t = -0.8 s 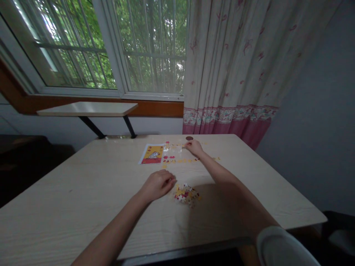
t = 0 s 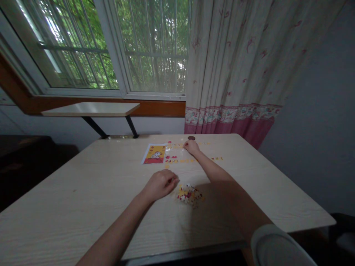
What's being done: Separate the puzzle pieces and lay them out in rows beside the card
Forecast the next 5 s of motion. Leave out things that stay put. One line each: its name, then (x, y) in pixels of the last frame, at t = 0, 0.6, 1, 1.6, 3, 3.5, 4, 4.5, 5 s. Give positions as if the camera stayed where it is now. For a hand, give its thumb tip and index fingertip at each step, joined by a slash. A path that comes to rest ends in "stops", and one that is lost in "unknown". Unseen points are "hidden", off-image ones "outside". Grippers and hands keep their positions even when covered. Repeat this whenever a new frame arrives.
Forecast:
yellow puzzle piece: hidden hidden hidden hidden hidden (186, 185) (187, 181) (187, 178) (189, 174)
left hand: (177, 180)/(175, 183) (176, 180)/(175, 183) (176, 181)/(174, 183) (176, 180)/(173, 183) (182, 187)/(184, 185) (183, 187)/(184, 187) (185, 183)/(185, 182) (184, 182)/(184, 179) (183, 181)/(182, 177)
right hand: (185, 147)/(184, 147) (193, 166)/(192, 167) (188, 151)/(185, 151) (183, 147)/(184, 147) (190, 185)/(185, 183) (189, 185)/(186, 183) (187, 184)/(186, 182) (187, 183)/(188, 177) (192, 176)/(191, 172)

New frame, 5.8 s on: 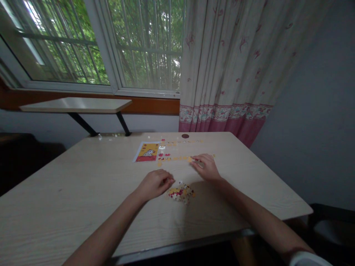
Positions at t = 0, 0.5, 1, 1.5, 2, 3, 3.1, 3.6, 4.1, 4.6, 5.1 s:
yellow puzzle piece: (190, 160) (168, 162) (165, 163) stops
yellow puzzle piece with dark mark: hidden hidden (173, 179) (172, 179) (172, 179) (177, 171) (177, 171) (181, 165) (186, 161) (182, 162) (172, 163)
left hand: (173, 181)/(172, 182) (172, 181)/(171, 182) (172, 180)/(169, 182) (171, 180)/(169, 182) (169, 181)/(172, 179) (175, 173)/(174, 174) (176, 174)/(174, 175) (174, 172)/(173, 174) (167, 180)/(167, 182) (165, 182)/(164, 184) (163, 182)/(162, 185)
right hand: (192, 163)/(192, 159) (170, 163)/(171, 161) (169, 164)/(169, 164) (168, 163)/(167, 163) (183, 172)/(182, 173) (177, 177)/(177, 169) (177, 177)/(176, 168) (183, 170)/(182, 165) (187, 166)/(187, 161) (185, 166)/(184, 162) (174, 165)/(175, 162)

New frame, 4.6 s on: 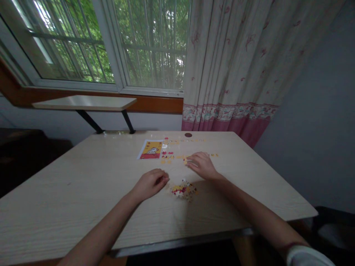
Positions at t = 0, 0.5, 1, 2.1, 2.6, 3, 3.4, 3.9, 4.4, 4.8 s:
yellow puzzle piece with dark mark: (185, 160) (175, 161) stops
red and white puzzle piece: hidden hidden hidden hidden hidden (176, 181) (177, 181) (178, 178) (188, 166) (193, 160)
left hand: (168, 179)/(167, 181) (166, 179)/(165, 182) (166, 179)/(165, 182) (163, 187)/(168, 183) (162, 187)/(162, 187) (171, 182)/(169, 185) (174, 184)/(172, 186) (175, 184)/(175, 178) (170, 180)/(170, 176) (168, 179)/(164, 181)
right hand: (187, 165)/(187, 160) (177, 163)/(178, 160) (176, 163)/(176, 162) (192, 173)/(190, 174) (189, 174)/(188, 175) (181, 183)/(181, 182) (181, 181)/(182, 180) (182, 180)/(182, 180) (191, 167)/(191, 167) (196, 162)/(196, 161)

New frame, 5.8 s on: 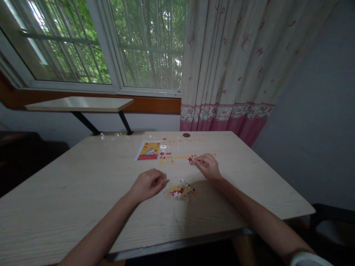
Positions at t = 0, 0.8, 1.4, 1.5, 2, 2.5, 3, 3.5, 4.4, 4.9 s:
red and white puzzle piece: (191, 160) (171, 136) (170, 139) stops
red puzzle piece: hidden hidden hidden hidden hidden hidden hidden hidden (178, 183) (187, 164)
left hand: (166, 181)/(162, 184) (167, 180)/(162, 185) (166, 180)/(162, 185) (167, 180)/(162, 185) (167, 180)/(162, 184) (167, 180)/(162, 185) (167, 182)/(167, 183) (167, 186)/(172, 184) (175, 181)/(174, 185) (171, 182)/(172, 184)
right hand: (195, 161)/(194, 161) (174, 136)/(175, 136) (173, 139)/(173, 139) (173, 139)/(173, 139) (171, 139)/(172, 139) (173, 138)/(172, 138) (188, 179)/(182, 179) (188, 180)/(185, 179) (181, 183)/(181, 182) (190, 165)/(190, 165)

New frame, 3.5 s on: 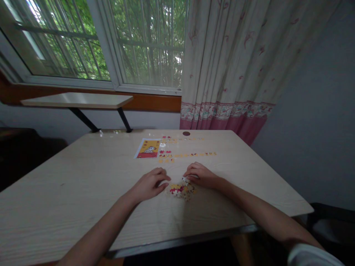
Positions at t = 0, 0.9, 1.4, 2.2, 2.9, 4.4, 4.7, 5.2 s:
red puzzle piece: hidden (177, 181) (187, 163) (182, 170) (180, 174) (196, 155) stops
left hand: (167, 184)/(171, 182) (174, 179)/(173, 184) (170, 180)/(172, 182) (173, 176)/(174, 169) (176, 178)/(177, 171) (169, 179)/(169, 181) stops
right hand: (188, 179)/(184, 178) (181, 181)/(181, 180) (190, 164)/(190, 163) (186, 169)/(186, 169) (184, 173)/(184, 172) (200, 156)/(199, 156) (200, 157)/(199, 156) (199, 154)/(199, 154)

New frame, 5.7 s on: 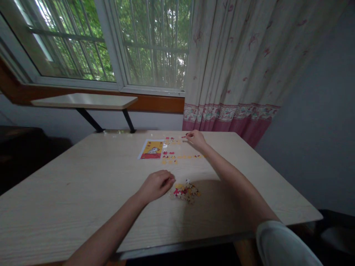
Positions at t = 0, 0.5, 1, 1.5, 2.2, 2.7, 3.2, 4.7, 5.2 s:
white puzzle piece with black marks: (187, 181) (187, 181) (187, 181) (187, 181) (192, 179) (186, 177) (185, 175) (200, 156) hidden
left hand: (173, 181)/(173, 183) (173, 181)/(174, 184) (174, 181)/(173, 184) (174, 181)/(174, 183) (181, 178)/(180, 181) (183, 181)/(182, 178) (181, 180)/(181, 178) (183, 182)/(185, 182) (182, 180)/(182, 183)
right hand: (187, 137)/(187, 138) (180, 138)/(181, 138) (182, 138)/(182, 139) (188, 176)/(184, 177) (194, 177)/(194, 177) (189, 177)/(189, 176) (189, 176)/(189, 174) (205, 159)/(204, 157) unknown

